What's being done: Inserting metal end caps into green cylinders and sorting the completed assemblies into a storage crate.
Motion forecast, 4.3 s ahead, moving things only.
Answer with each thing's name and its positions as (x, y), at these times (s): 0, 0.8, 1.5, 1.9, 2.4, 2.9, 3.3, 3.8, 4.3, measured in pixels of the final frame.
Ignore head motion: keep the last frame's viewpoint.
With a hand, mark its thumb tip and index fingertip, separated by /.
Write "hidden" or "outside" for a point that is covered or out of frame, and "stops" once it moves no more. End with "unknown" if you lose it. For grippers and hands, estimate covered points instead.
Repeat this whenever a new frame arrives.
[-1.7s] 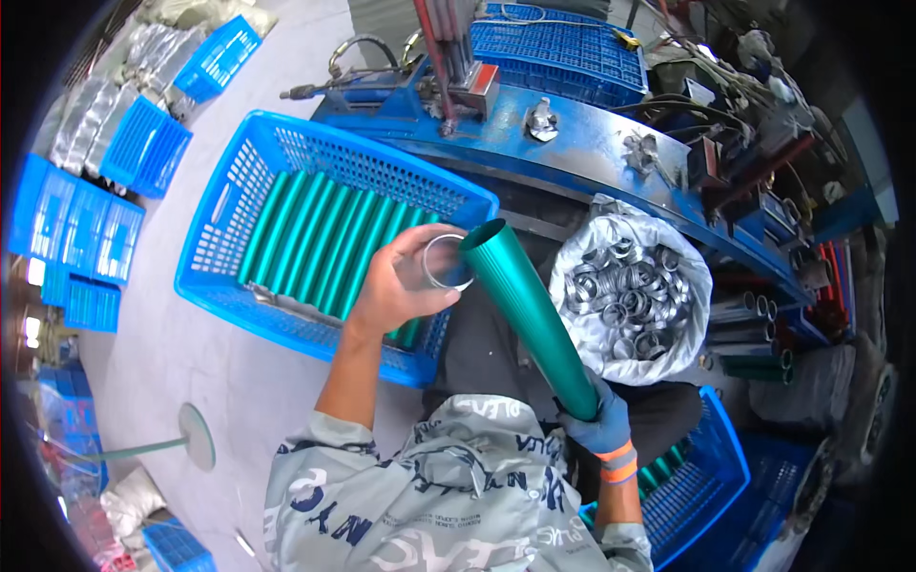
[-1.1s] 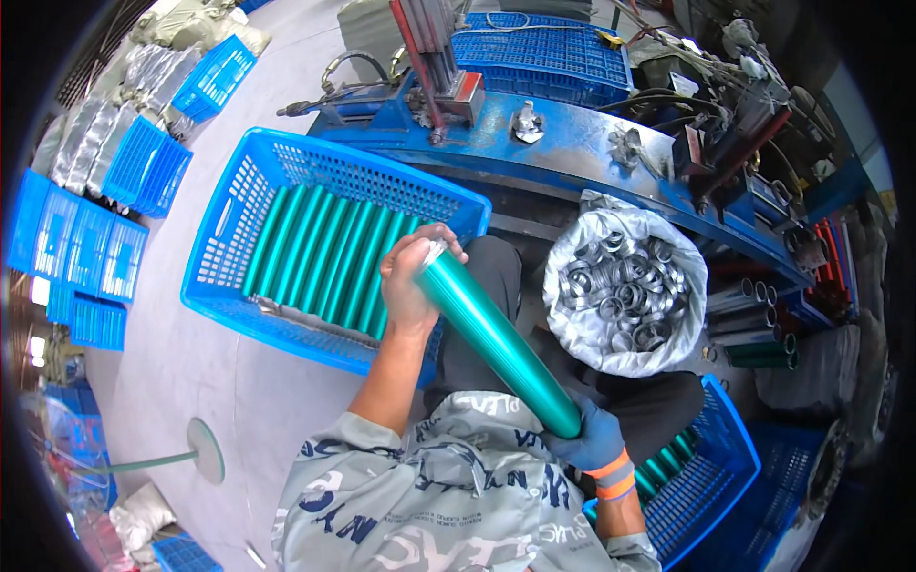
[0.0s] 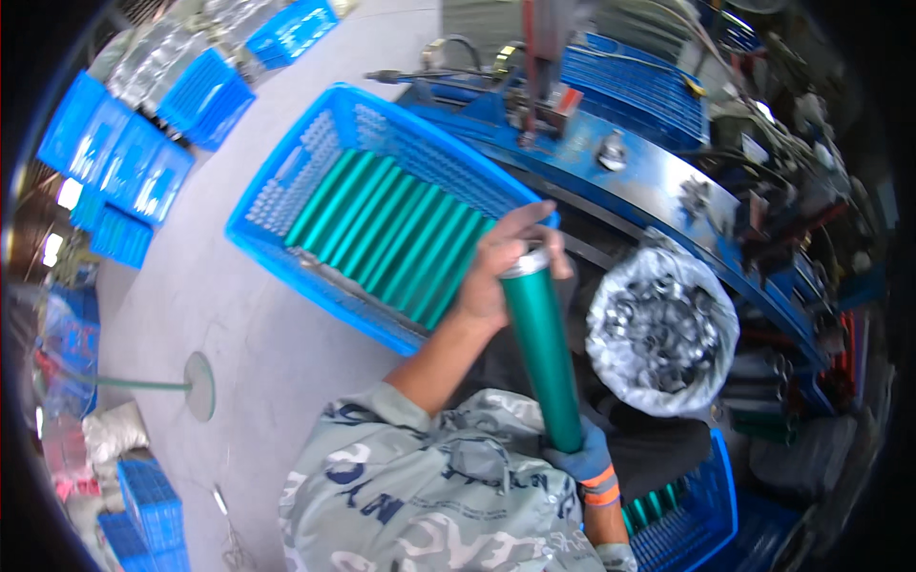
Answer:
green metal cylinder: (545, 355) (573, 248) (562, 273) (584, 281) (552, 318) (546, 298) (543, 294) (516, 296) (524, 296)
silver ring end cap: (524, 263) (479, 182) (487, 234) (525, 230) (498, 250) (460, 267) (453, 274) (431, 283) (430, 278)
left hand: (501, 242)/(554, 212) (556, 236)/(576, 238) (543, 263)/(552, 262) (556, 266)/(563, 260) (502, 293)/(524, 282) (514, 289)/(526, 282) (519, 290)/(534, 286) (527, 294)/(537, 290) (515, 295)/(531, 290)
right hand: (546, 454)/(558, 426) (674, 347)/(667, 339) (579, 419)/(578, 417) (567, 400)/(572, 393) (543, 390)/(547, 380) (632, 392)/(641, 375) (766, 445)/(779, 436) (585, 424)/(586, 415) (636, 364)/(642, 351)

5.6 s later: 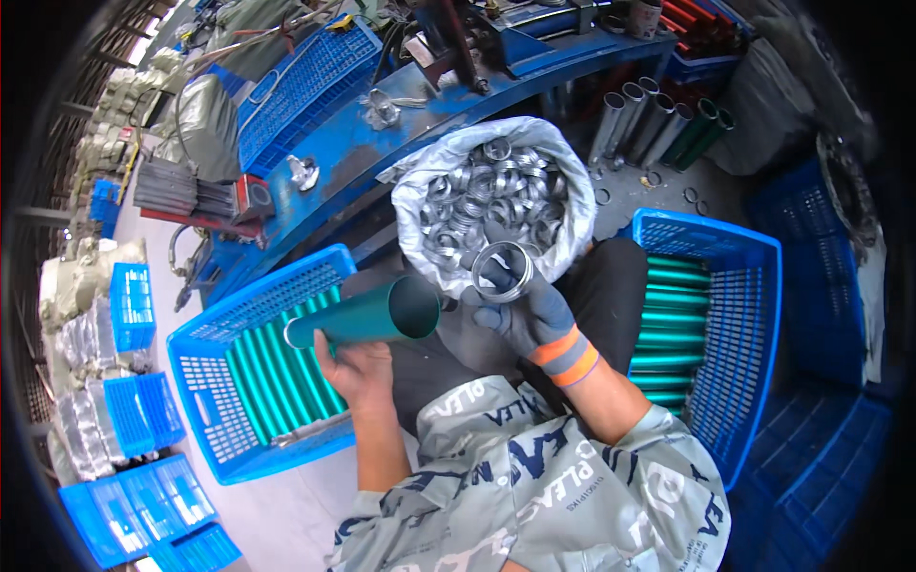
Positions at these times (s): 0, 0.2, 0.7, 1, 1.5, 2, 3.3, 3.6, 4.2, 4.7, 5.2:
green metal cylinder: (365, 316) (372, 321) (358, 337) (358, 331) (368, 312) (320, 134) (338, 126) stops
green metal cylinder: hidden hidden hidden hidden hidden hidden (325, 346) (325, 346) (329, 334) (290, 288) (343, 318)
silver ring end cap: (291, 333) (291, 342) (249, 381) (257, 371) (272, 353) (243, 209) (267, 187) stops
silver ring end cap: (501, 270) (502, 277) (472, 288) (468, 287) (463, 273) (408, 65) (413, 74) stops
silver ring end cap: hidden hidden hidden hidden hidden hidden hidden hidden hidden (476, 236) (461, 272)
silver ring end cap: hidden hidden hidden hidden hidden hidden hidden hidden hidden (512, 239) (490, 302)
left hand: (317, 335)/(334, 309) (323, 343)/(342, 312) (324, 353)/(332, 330) (329, 346)/(340, 322) (333, 327)/(350, 303) (306, 132)/(319, 132) (338, 340)/(326, 347) (355, 352)/(340, 358) (368, 345)/(353, 357) (326, 325)/(300, 310) (352, 345)/(339, 304)
right hand: (536, 276)/(487, 237) (525, 305)/(484, 230) (461, 328)/(453, 261) (460, 330)/(456, 257) (460, 313)/(461, 240) (517, 242)/(515, 228) (508, 217)/(513, 194) (511, 211)/(511, 189) (518, 219)/(522, 199) (496, 223)/(478, 219) (464, 302)/(455, 261)

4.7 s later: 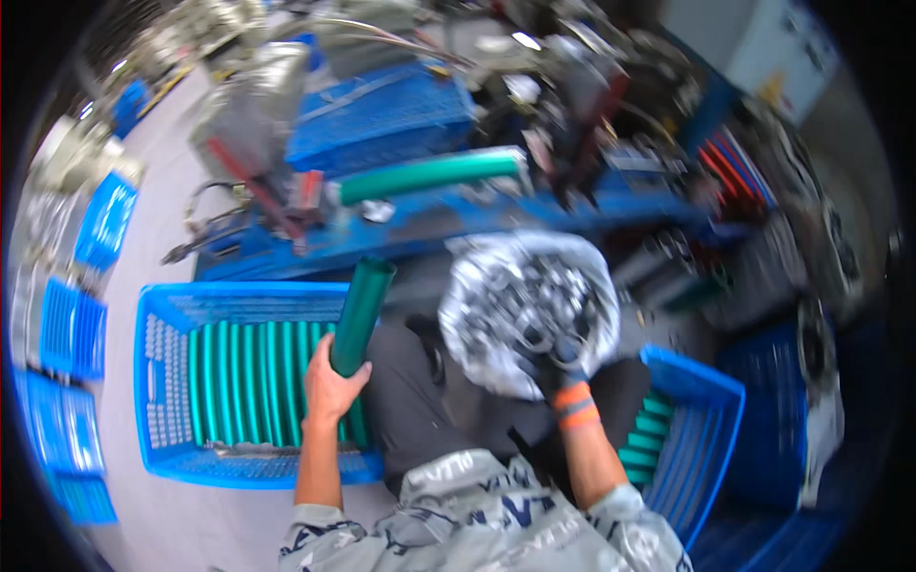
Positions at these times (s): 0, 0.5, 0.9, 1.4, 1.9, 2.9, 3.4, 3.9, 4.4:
green metal cylinder: (359, 317) (471, 386) (447, 408) (444, 409) (452, 358) (431, 391) (430, 392) (414, 372) (359, 344)
silver ring end cap: (537, 337) (559, 375) (559, 379) (548, 386) (485, 290) (271, 383) (276, 386) (296, 385) (258, 375)
silver ring end cap: (567, 350) (567, 403) (574, 407) (567, 410) (562, 365) (548, 379) (543, 381) (518, 353) (462, 308)
left hand: (367, 365)/(340, 338) (426, 404)/(435, 363) (412, 418)/(428, 380) (416, 422)/(433, 383) (436, 403)/(417, 358) (373, 389)/(384, 370) (380, 391)/(394, 374) (365, 373)/(384, 362) (329, 357)/(345, 343)
right hand: (562, 334)/(539, 323) (549, 398)/(551, 362) (556, 404)/(557, 348) (547, 411)/(549, 356) (555, 367)/(548, 368) (549, 410)/(555, 352) (540, 412)/(550, 355) (544, 362)/(538, 330) (486, 185)/(486, 141)

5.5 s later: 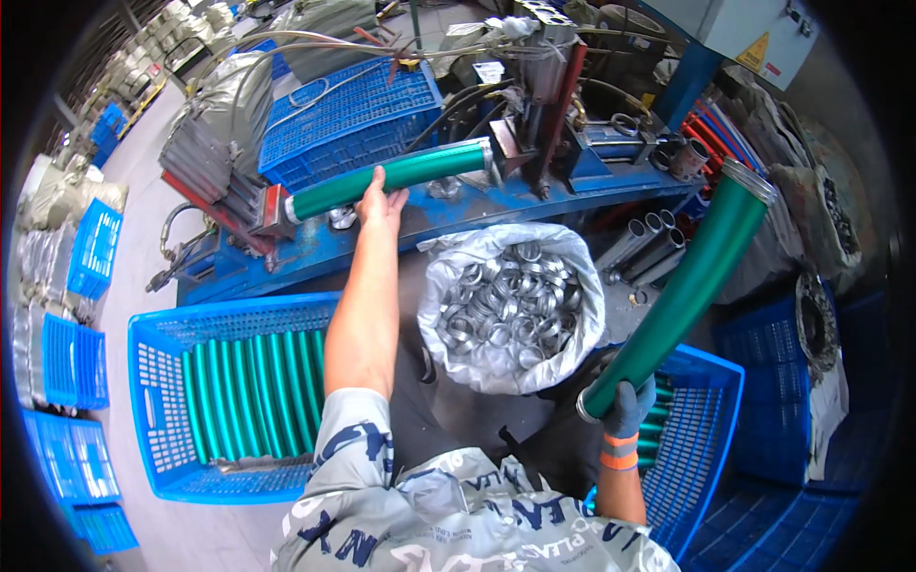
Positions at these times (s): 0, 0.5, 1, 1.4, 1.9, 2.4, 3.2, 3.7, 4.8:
green metal cylinder: (687, 297) (755, 385) (630, 514) (614, 477) (630, 484) hidden hidden hidden hidden
green metal cylinder: hidden hidden hidden hidden hidden hidden (329, 392) (390, 357) (419, 409)
silver ring end cap: (749, 180) (834, 305) (684, 503) (657, 475) (669, 484) hidden hidden hidden hidden
silver ring end cap: (587, 408) (646, 449) (570, 519) (570, 476) hidden hidden hidden hidden hidden
left hand: (380, 167)/(384, 175) (388, 169)/(397, 182) (363, 270)/(358, 263) (349, 320)/(335, 311) (342, 387)/(333, 383) (354, 421)/(329, 419) (360, 396)/(343, 396) (363, 403)/(349, 368) (393, 433)/(398, 394)
right hand: (625, 385)/(623, 356) (686, 426)/(703, 412) (602, 510)/(601, 522) (587, 470)/(585, 479) (623, 466)/(627, 474) (543, 348)/(554, 318) (543, 340)/(548, 329) (548, 366)/(517, 334) (500, 383)/(510, 331)

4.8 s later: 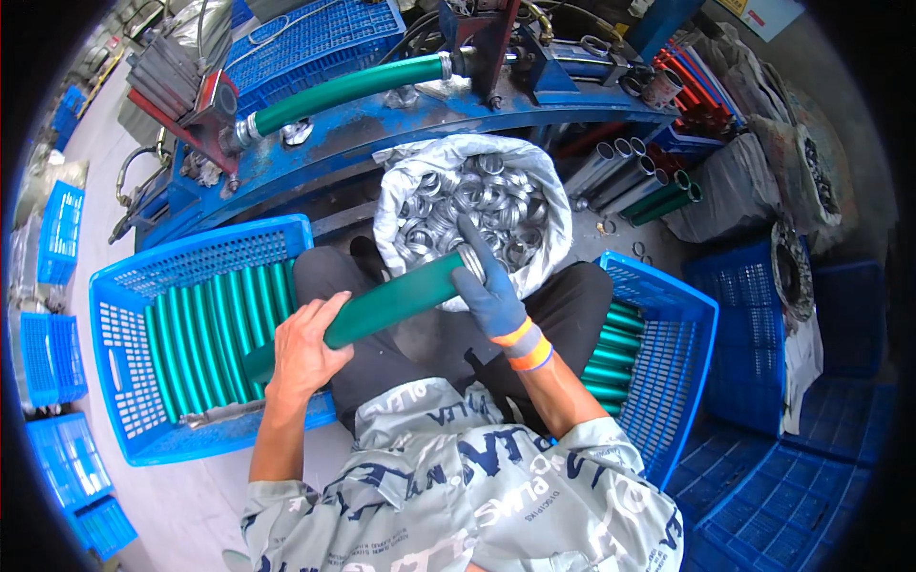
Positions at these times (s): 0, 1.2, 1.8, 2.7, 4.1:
green metal cylinder: (348, 87) (348, 87) (348, 87) (348, 87) (710, 175)
green metal cylinder: (369, 313) (316, 316) (329, 307) (304, 299) (346, 85)
silver ring end cap: (253, 127) (253, 127) (253, 127) (253, 127) (774, 40)
silver ring end cap: (445, 64) (445, 64) (445, 64) (445, 64) (590, 302)
silver ring end cap: (471, 263) (193, 321) (214, 333) (178, 343) (243, 122)
silver ring end cap: hidden hidden (479, 263) (437, 262) (450, 57)
left hand: (342, 343)/(346, 296) (274, 318)/(291, 300) (285, 314)/(305, 293) (276, 313)/(291, 286) (342, 76)/(347, 86)
right hand: (456, 276)/(467, 222) (471, 261)/(472, 256) (502, 273)/(472, 244) (451, 281)/(437, 243) (662, 262)/(641, 211)

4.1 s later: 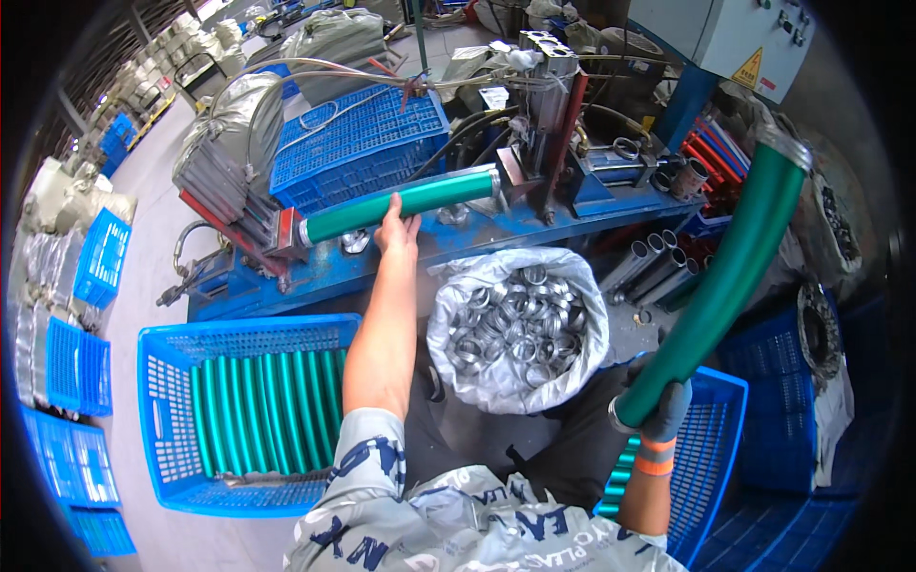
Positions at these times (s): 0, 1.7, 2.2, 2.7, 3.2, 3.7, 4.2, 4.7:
green metal cylinder: (727, 293) (608, 519) (600, 522) (609, 524) hidden hidden hidden hidden
silver ring end cap: (784, 149) (646, 517) (634, 520) (641, 523) hidden hidden hidden hidden
silver ring end cap: (621, 416) (564, 520) hidden hidden hidden hidden hidden hidden
left hand: (396, 194)/(400, 200) (366, 338)/(353, 332) (380, 351)/(367, 342) (392, 351)/(380, 343) (337, 423)/(319, 420) (295, 432)/(268, 431) (298, 439)/(261, 424) (314, 440)/(268, 432)
right hand: (679, 387)/(666, 334) (590, 513)/(584, 525) (578, 503)/(576, 510) (586, 501)/(582, 513) (674, 396)/(676, 382) (498, 390)/(503, 354) (510, 370)/(506, 346) (517, 364)/(520, 356)

